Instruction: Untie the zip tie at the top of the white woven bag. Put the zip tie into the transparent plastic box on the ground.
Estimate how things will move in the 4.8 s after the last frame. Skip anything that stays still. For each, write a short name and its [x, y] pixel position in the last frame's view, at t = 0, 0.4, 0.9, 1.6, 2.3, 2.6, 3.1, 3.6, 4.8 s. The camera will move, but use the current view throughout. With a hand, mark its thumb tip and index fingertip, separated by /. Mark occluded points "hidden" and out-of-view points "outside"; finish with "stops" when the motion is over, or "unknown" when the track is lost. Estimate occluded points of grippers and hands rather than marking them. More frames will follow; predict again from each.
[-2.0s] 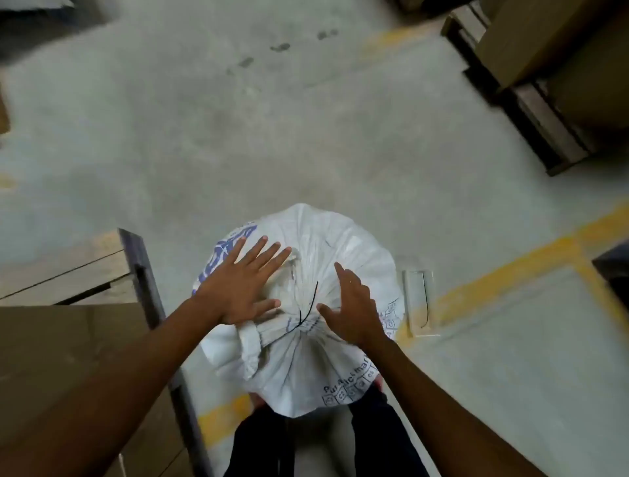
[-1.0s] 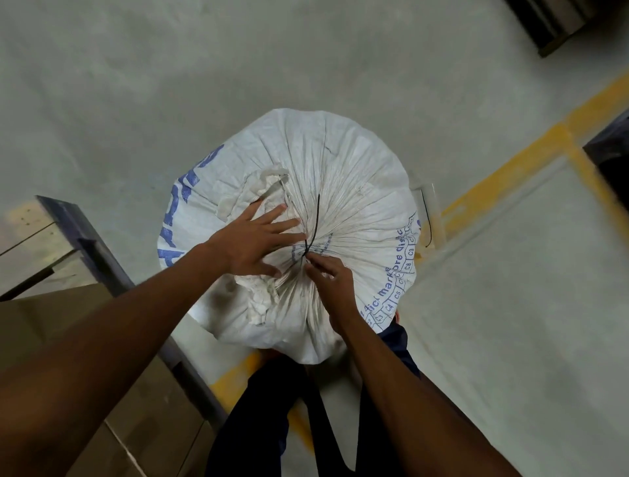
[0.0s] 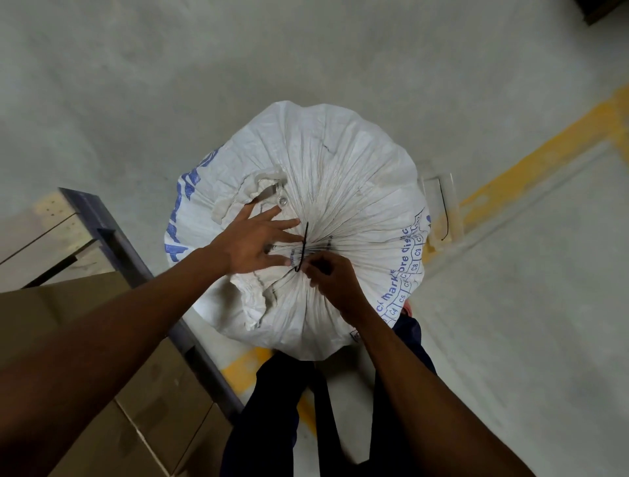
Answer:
black zip tie: [301, 261] [307, 258] [316, 267] [316, 252] [300, 214] [303, 208] [355, 162] [389, 180] [455, 229]
left hand: [292, 260]/[302, 238] [294, 256]/[301, 241] [301, 249]/[304, 244] [308, 237]/[304, 234] [292, 173]/[286, 173] [292, 168]/[287, 167] [291, 155]/[288, 156] [331, 167]/[322, 173] [438, 211]/[434, 212]
right hand: [306, 267]/[304, 269] [306, 266]/[307, 269] [316, 284]/[318, 280] [333, 267]/[324, 257] [315, 219]/[301, 210] [312, 224]/[303, 204] [347, 166]/[336, 171] [399, 177]/[390, 164] [452, 227]/[449, 229]

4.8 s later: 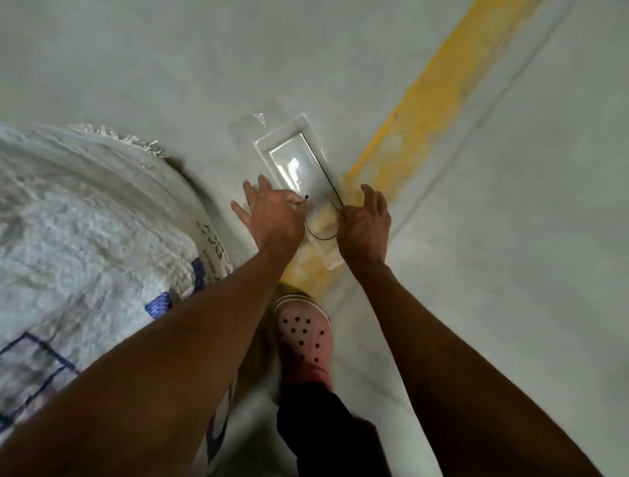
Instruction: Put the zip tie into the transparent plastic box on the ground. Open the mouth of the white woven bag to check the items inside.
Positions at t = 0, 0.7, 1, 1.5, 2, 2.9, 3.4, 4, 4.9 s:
left hand: [306, 200]/[302, 203] [294, 215]/[291, 176] [257, 151]/[209, 17] unknown
right hand: [345, 219]/[342, 223] [344, 234]/[342, 197] [303, 185]/[321, 48] unknown

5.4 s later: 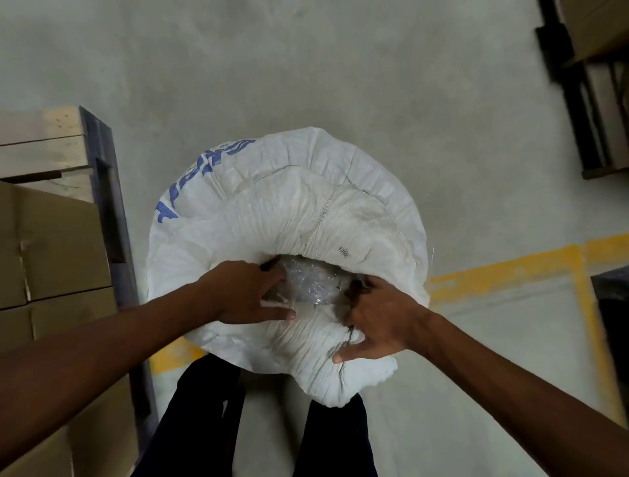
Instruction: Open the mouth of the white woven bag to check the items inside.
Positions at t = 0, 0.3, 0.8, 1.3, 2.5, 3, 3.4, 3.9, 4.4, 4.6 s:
white woven bag: [291, 259] [291, 246] [290, 241] [289, 241] [287, 247] stops
left hand: [293, 315]/[289, 275] [294, 268]/[275, 208] [291, 208]/[285, 197] [275, 189]/[266, 165] [259, 266]/[260, 261] [279, 192]/[256, 200] [265, 156]/[221, 161] [264, 199]/[224, 177] [249, 229]/[213, 204] [237, 242]/[211, 216]
right hand: [334, 355]/[361, 326] [332, 283]/[349, 246] [352, 212]/[341, 190] [341, 172]/[363, 140] [322, 265]/[331, 250] [316, 198]/[333, 208] [318, 146]/[349, 172] [327, 181]/[364, 178] [352, 215]/[354, 236] [367, 207]/[364, 239]

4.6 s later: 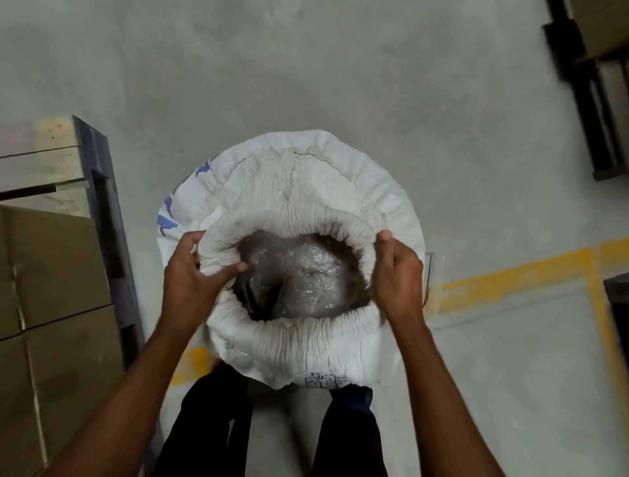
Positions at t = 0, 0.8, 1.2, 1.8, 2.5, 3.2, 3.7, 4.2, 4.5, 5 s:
white woven bag: [294, 260] [291, 264] [294, 266] [297, 282] [293, 273] [289, 255] [298, 239] [295, 252] [292, 258] [296, 269]
left hand: [246, 268]/[218, 240] [281, 294]/[199, 298] [266, 327]/[223, 315] [270, 358]/[234, 335] [292, 274]/[305, 279] [245, 172]/[251, 152] [248, 151]/[244, 129] [257, 288]/[268, 269] [245, 346]/[249, 331] [266, 386]/[269, 365]
right hand: [387, 230]/[385, 265] [357, 283]/[399, 286] [392, 295]/[397, 299] [410, 319]/[373, 322] [342, 267]/[302, 273] [374, 165]/[355, 145] [363, 133]/[358, 115] [325, 283]/[324, 272] [341, 350]/[360, 345] [350, 373]/[324, 363]

